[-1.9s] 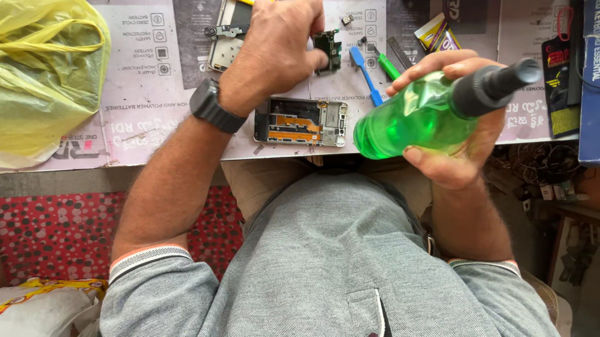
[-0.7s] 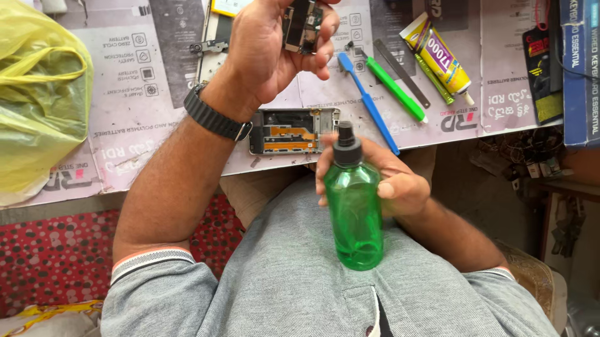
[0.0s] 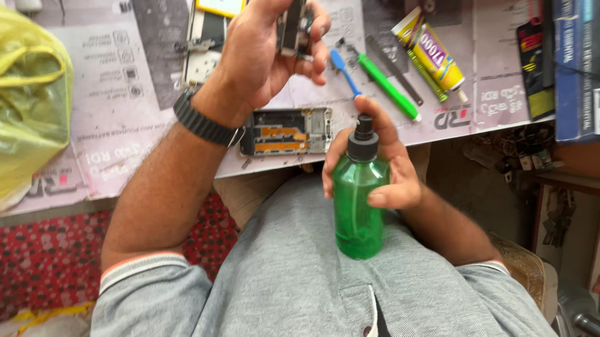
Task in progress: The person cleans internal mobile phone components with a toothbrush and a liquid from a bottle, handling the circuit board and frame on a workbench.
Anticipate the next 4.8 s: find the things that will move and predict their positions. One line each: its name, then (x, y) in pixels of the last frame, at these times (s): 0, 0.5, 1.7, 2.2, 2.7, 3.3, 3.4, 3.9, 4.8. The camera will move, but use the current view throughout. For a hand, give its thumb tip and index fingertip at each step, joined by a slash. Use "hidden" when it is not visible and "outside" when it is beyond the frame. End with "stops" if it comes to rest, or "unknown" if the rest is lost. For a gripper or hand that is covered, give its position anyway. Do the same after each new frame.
phone circuit board: (295, 30) (301, 48) (298, 52) (248, 8) outside (287, 47) (287, 52) (304, 71) (306, 74)
green spray bottle: (361, 192) (363, 133) (358, 118) outside outside outside stops
blue toothbrush: (353, 87) (353, 87) (353, 87) (353, 87) (353, 87) (355, 111) (377, 103) (352, 98) (353, 90)
left hand: outside/(313, 13) outside/(333, 18) outside/(333, 30) outside outside outside/(321, 22) outside/(321, 28) outside/(345, 58) outside/(341, 65)
right hand: (372, 201)/(361, 96) (344, 148)/(369, 62) (338, 118)/(383, 31) (366, 27)/outside outside (364, 126)/(378, 119) (383, 120)/(394, 108) (383, 112)/(367, 95) (384, 97)/(362, 91)

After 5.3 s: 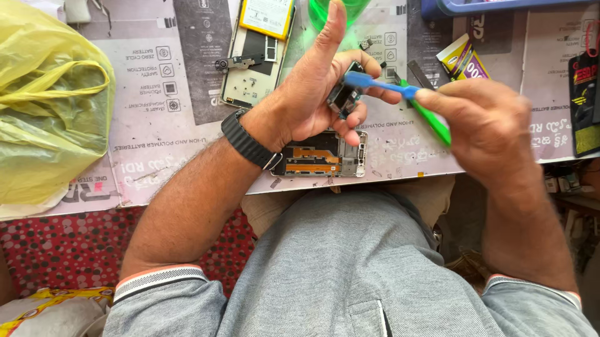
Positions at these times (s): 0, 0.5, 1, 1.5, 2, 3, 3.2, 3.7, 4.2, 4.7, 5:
blue toothbrush: (411, 93) (421, 98) (402, 108) (402, 107) (389, 97) (391, 89) (395, 88) (413, 78) (393, 87) (391, 92) (400, 81)
left hand: outside/(376, 74) (328, 1)/(373, 81) (329, 13)/(373, 85) (325, 3)/(375, 83) (327, 9)/(376, 88) (326, 5)/(371, 86) (324, 7)/(372, 87) (322, 8)/(377, 84) (323, 10)/(371, 88) (324, 17)/(369, 89) (328, 15)/(369, 88)
right hand: (427, 108)/(412, 99) (423, 111)/(408, 106) (416, 111)/(402, 108) (421, 114)/(409, 108) (407, 104)/(395, 101) (408, 97)/(400, 92) (411, 93)/(402, 91) (434, 87)/(417, 88) (407, 96)/(399, 95) (393, 104)/(390, 100) (405, 96)/(396, 92)

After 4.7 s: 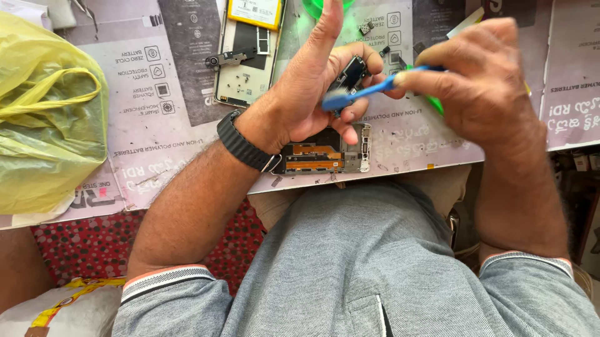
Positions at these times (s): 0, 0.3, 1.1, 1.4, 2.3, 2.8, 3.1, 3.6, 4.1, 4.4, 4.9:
blue toothbrush: (391, 83) (402, 70) (417, 54) (401, 75) (419, 89) (422, 84) (434, 82) (422, 91) (420, 89) (419, 92) (425, 89)
left hand: outside/(375, 74) outside/(375, 72) outside/(381, 73) outside/(384, 69) stops
right hand: (402, 89)/(398, 85) (415, 79)/(405, 75) (441, 65)/(424, 63) (432, 75)/(419, 71) (449, 89)/(436, 89) (443, 92)/(435, 87) (459, 83)/(442, 85) (454, 93)/(440, 93) (450, 96)/(436, 93) (448, 100)/(436, 94) (442, 100)/(437, 91)

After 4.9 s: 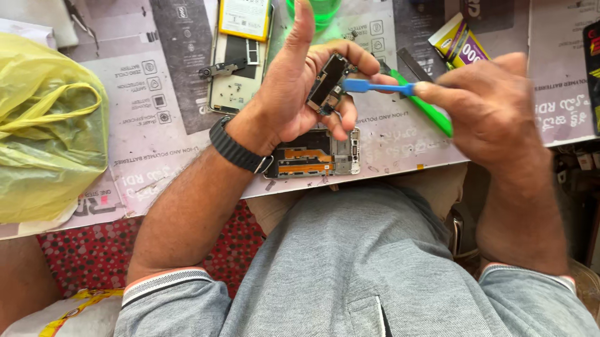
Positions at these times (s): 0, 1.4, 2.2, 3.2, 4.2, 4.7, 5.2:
blue toothbrush: (409, 89) (398, 94) (393, 94) (384, 91) (377, 87) (372, 96) (370, 93)
right hand: (427, 99)/(420, 90) (425, 98)/(406, 97) (426, 98)/(410, 97) (408, 99)/(396, 96) (407, 87)/(391, 86) (401, 96)/(387, 93) (400, 91)/(387, 90)

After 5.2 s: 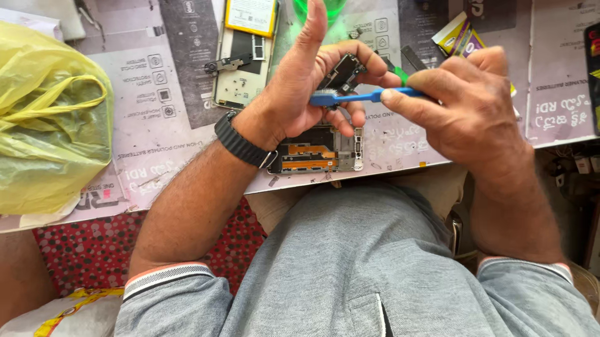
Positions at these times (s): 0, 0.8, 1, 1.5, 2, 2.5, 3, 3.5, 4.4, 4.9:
blue toothbrush: (377, 95) (379, 62) (375, 68) (381, 62) (397, 51) (408, 46) (382, 62) (376, 71) (394, 51) (386, 62)
left hand: outside/(381, 71) outside/(377, 69) outside/(378, 70) outside/(378, 68) outside/(376, 67) outside/(376, 66) outside/(379, 63) (307, 2)/(378, 64) (305, 1)/(374, 62) (309, 10)/(375, 64)
right hand: (406, 95)/(393, 93) (395, 71)/(390, 64) (393, 73)/(391, 69) (394, 58)/(389, 65) (417, 44)/(406, 52) (398, 61)/(397, 63) (397, 69)/(397, 65) (406, 63)/(403, 65) (405, 65)/(396, 68) (394, 68)/(393, 72)

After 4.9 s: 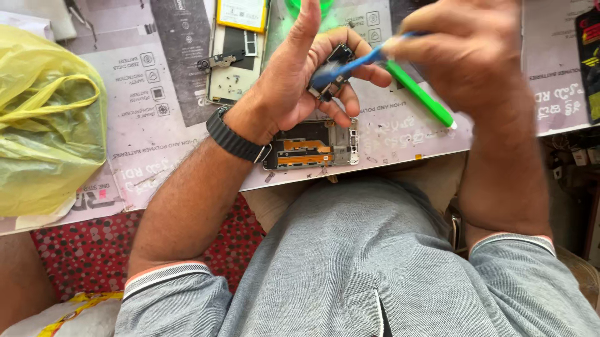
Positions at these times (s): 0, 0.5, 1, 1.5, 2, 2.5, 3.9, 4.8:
blue toothbrush: (379, 53) (398, 67) (385, 75) (388, 72) (418, 55) (404, 61) (407, 60) (392, 58)
left hand: (299, 2)/(369, 58) outside/(368, 55) outside/(368, 54) outside/(365, 51) outside/(365, 56) outside/(373, 55) outside/(378, 48) outside/(378, 48)
right hand: (386, 59)/(386, 63) (436, 57)/(420, 65) (427, 64)/(410, 71) (411, 66)/(400, 73) (437, 46)/(424, 57) (432, 56)/(425, 65) (446, 49)/(429, 58) (430, 57)/(413, 62)

